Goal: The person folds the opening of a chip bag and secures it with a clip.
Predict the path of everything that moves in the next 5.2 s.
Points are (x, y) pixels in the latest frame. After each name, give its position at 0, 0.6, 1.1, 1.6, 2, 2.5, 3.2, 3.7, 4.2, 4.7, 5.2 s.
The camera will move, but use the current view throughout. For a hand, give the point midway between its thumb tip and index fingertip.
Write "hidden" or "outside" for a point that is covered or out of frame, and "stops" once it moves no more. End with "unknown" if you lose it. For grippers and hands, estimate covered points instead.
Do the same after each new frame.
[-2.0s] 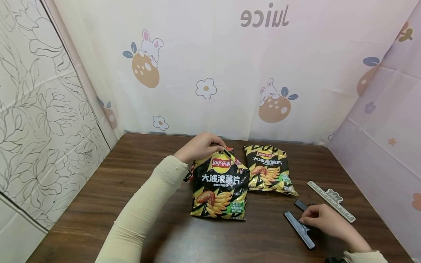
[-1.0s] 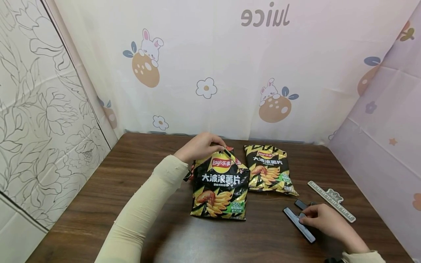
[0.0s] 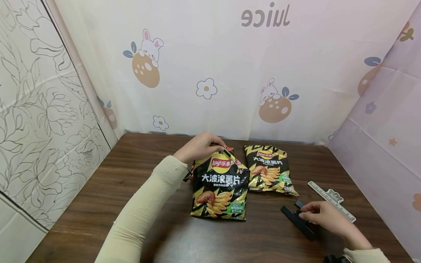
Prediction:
black bag clip: (299, 222) (294, 206) (286, 191) (276, 171) (268, 162) (257, 154) (247, 154) (244, 155) (242, 157) stops
right hand: (308, 214) (303, 199) (296, 183) (288, 164) (279, 153) (267, 145) (258, 146) (255, 149) (254, 152) stops

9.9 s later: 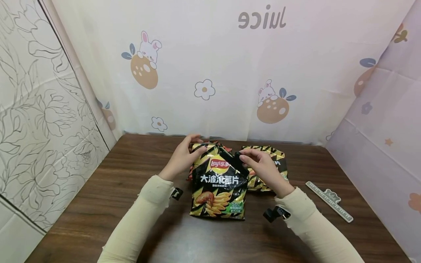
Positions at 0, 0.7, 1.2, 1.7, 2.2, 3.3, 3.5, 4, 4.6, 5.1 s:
left hand: (210, 141) (210, 162) (212, 171) (211, 174) (212, 178) (210, 176) (211, 176) (210, 176) (208, 178) (204, 181)
right hand: (246, 155) (245, 155) (247, 154) (248, 152) (248, 152) (250, 165) (250, 173) (242, 184) (238, 186) (234, 185)

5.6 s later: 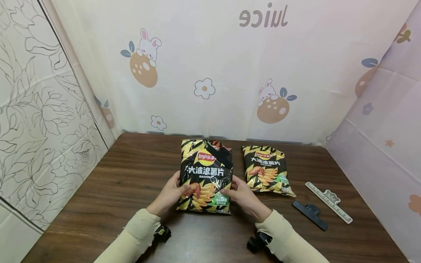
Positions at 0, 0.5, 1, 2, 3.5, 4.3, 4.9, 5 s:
yellow and black chip bag: (206, 176) (197, 175) (188, 170) (174, 168) (160, 165) (160, 162) stops
black bag clip: (221, 156) (212, 153) (202, 149) (187, 146) (174, 145) stops
left hand: (197, 179) (189, 177) (180, 175) (165, 173) (149, 167) (148, 162) (148, 159) (149, 158)
right hand: (227, 185) (218, 182) (210, 174) (195, 174) (185, 166) (183, 163) (185, 160) (185, 159)

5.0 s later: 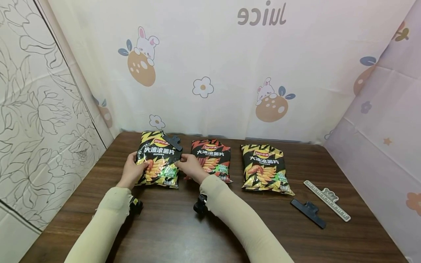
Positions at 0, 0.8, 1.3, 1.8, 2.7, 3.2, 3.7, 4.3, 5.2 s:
left hand: (147, 157) (147, 155) (147, 153) (150, 153) (153, 154) (159, 151) (169, 152) (188, 153) (201, 156)
right hand: (183, 159) (183, 159) (182, 158) (181, 159) (182, 159) (195, 157) (221, 155) (242, 155) (239, 157)

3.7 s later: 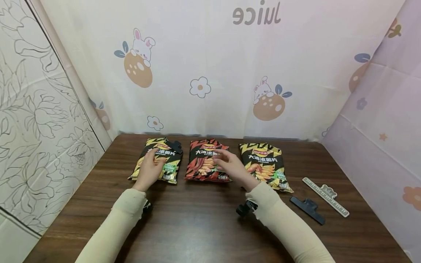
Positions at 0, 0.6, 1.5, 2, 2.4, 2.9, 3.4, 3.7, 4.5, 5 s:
left hand: (168, 153) (187, 153) (199, 156) stops
right hand: (219, 154) (240, 153) (238, 156) (235, 156) (234, 156) (234, 156) (235, 156) stops

